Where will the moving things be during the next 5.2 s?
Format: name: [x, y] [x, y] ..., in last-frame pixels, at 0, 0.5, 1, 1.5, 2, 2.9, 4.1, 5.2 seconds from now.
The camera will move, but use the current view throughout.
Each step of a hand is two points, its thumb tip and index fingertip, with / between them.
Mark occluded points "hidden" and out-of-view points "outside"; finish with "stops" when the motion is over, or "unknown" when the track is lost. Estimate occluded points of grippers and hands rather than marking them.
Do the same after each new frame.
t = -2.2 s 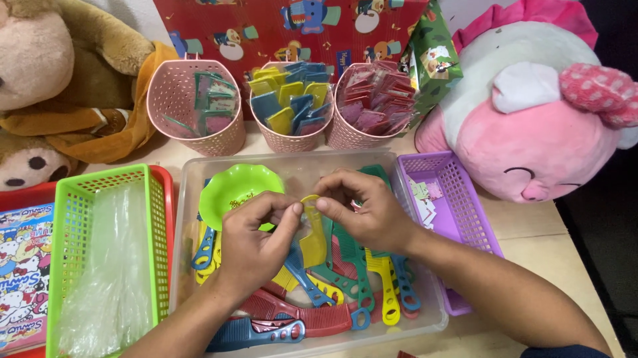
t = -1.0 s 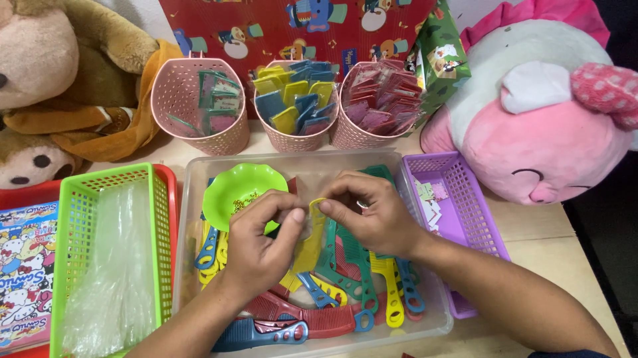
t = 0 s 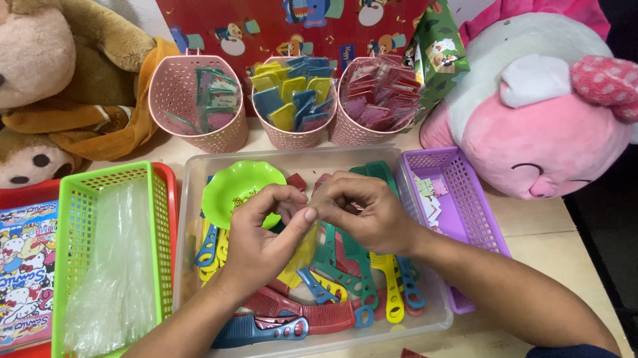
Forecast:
yellow comb in clear plastic sleeve: [302, 251] [295, 258] [294, 258] [287, 253] [281, 274] [291, 266] [278, 272] [291, 265]
left hand: [313, 211]/[306, 202] [310, 206]/[306, 207] [318, 210]/[322, 216] [311, 206]/[314, 212] [322, 216]/[318, 229] [319, 220]/[323, 224] [322, 224]/[327, 230] [309, 213]/[329, 233]
right hand: [308, 206]/[318, 212] [313, 214]/[318, 205] [320, 203]/[318, 189] [338, 180]/[335, 171] [326, 216]/[315, 218] [322, 213]/[325, 217] [323, 211]/[308, 212] [328, 216]/[331, 218]

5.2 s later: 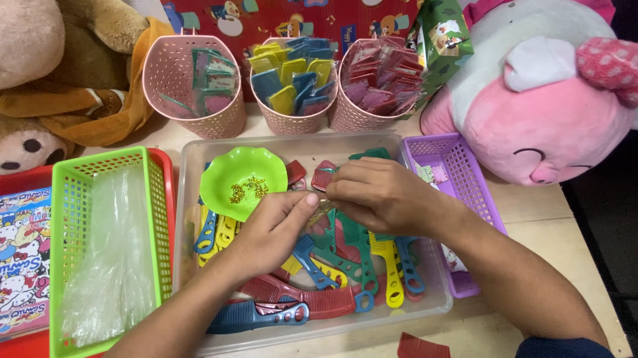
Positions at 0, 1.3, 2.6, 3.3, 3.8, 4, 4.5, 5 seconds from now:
yellow comb in clear plastic sleeve: [292, 251] [293, 244] hidden [212, 235] [212, 238] [213, 239] [240, 245] [278, 263]
small gold twist tie: hidden hidden hidden hidden hidden hidden [274, 193] [290, 215]
left hand: [310, 198]/[330, 218] [320, 198]/[333, 212] [270, 176]/[282, 165] [207, 168]/[211, 168] [210, 169]/[214, 167] [210, 168]/[214, 168] [238, 185]/[244, 186] [285, 210]/[292, 211]
right hand: [330, 201]/[332, 203] [336, 206]/[327, 211] [272, 168]/[294, 197] [244, 194]/[251, 192] [242, 194]/[249, 192] [242, 193]/[249, 191] [279, 199]/[278, 199] [298, 216]/[289, 221]

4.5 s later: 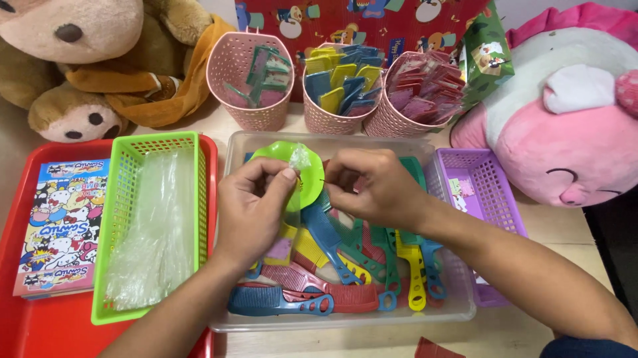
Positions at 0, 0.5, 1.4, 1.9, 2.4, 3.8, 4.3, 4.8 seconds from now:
yellow comb in clear plastic sleeve: [287, 227] [321, 248] [318, 253] [321, 249] [320, 252] [311, 251] [321, 252] [320, 255]
small gold twist tie: [324, 182] [339, 202] [336, 205] [337, 205] [337, 206] hidden hidden [336, 207]
left hand: [292, 170]/[297, 172] [328, 200]/[334, 202] [331, 204]/[337, 203] [329, 204]/[337, 203] [332, 206]/[340, 208] [338, 210]/[335, 214] [342, 211]/[342, 206] [329, 208]/[330, 216]
right hand: [328, 188]/[327, 187] [345, 205]/[339, 208] [341, 202]/[334, 202] [342, 198]/[332, 198] [342, 204]/[333, 162] [344, 215]/[341, 215] [349, 207]/[350, 215] [346, 197]/[345, 197]

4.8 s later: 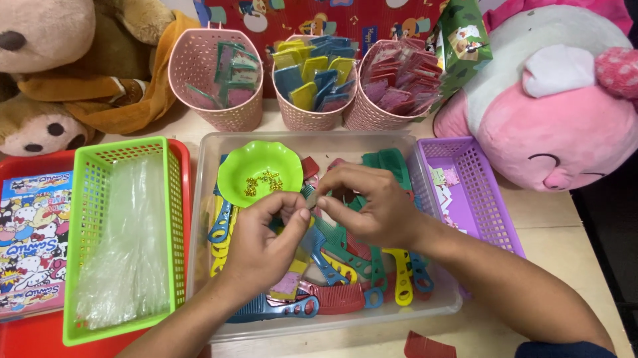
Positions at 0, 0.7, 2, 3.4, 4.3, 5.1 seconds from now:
yellow comb in clear plastic sleeve: [296, 261] [293, 259] [295, 254] [300, 262] [300, 262] [289, 211]
small gold twist tie: [311, 210] [306, 210] [307, 208] [316, 213] [314, 208] [263, 177]
left hand: [305, 210]/[307, 219] [303, 210]/[309, 215] [302, 205]/[308, 210] [310, 213]/[313, 219] [309, 209]/[313, 216] [250, 173]/[248, 170]
right hand: [319, 199]/[319, 199] [313, 207]/[308, 205] [317, 205]/[312, 207] [317, 212]/[329, 221] [318, 216]/[319, 214] [327, 219]/[330, 214]

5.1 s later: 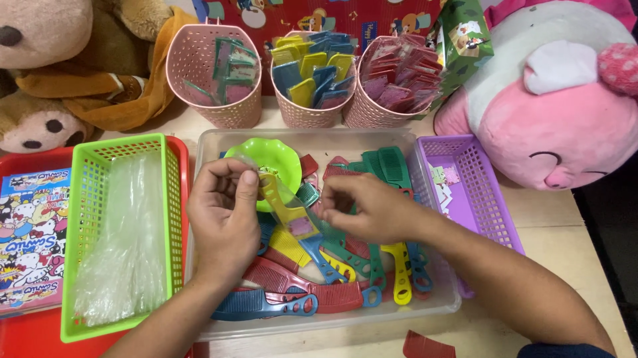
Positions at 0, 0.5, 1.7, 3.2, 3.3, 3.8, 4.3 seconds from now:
yellow comb in clear plastic sleeve: [286, 209] [296, 196] [339, 170] [325, 171] [326, 169] [330, 164] [305, 154]
small gold twist tie: [260, 174] [244, 175] hidden hidden hidden hidden [306, 218]
left hand: [247, 170]/[245, 167] [236, 173]/[226, 172] [311, 224]/[304, 195] [315, 227]/[297, 216] [315, 227]/[296, 217] [314, 220]/[298, 207] [298, 205]/[305, 195]
right hand: [324, 217]/[328, 212] [328, 217]/[332, 207] [338, 166]/[339, 151] [314, 193]/[326, 205] [315, 194]/[321, 201] [326, 196]/[315, 179] [313, 215]/[311, 179]

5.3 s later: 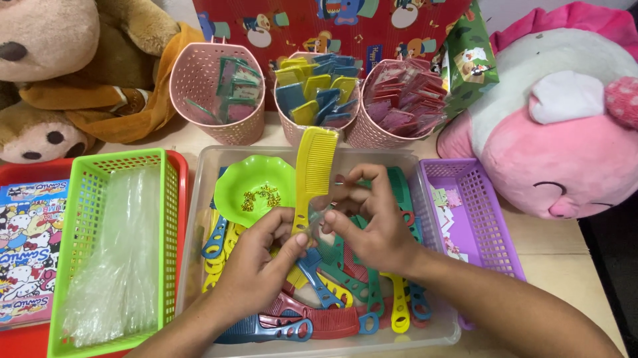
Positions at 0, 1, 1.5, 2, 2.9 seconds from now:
yellow comb in clear plastic sleeve: [311, 181] [325, 186] [341, 176] [334, 92] [330, 90]
left hand: [309, 235]/[317, 227] [311, 243]/[309, 232] [296, 226]/[300, 214] [317, 125]/[311, 119] [314, 138]/[321, 88]
right hand: [327, 215]/[346, 185] [314, 237]/[310, 234] [338, 193]/[340, 170] [358, 108]/[377, 61] [328, 110]/[324, 91]

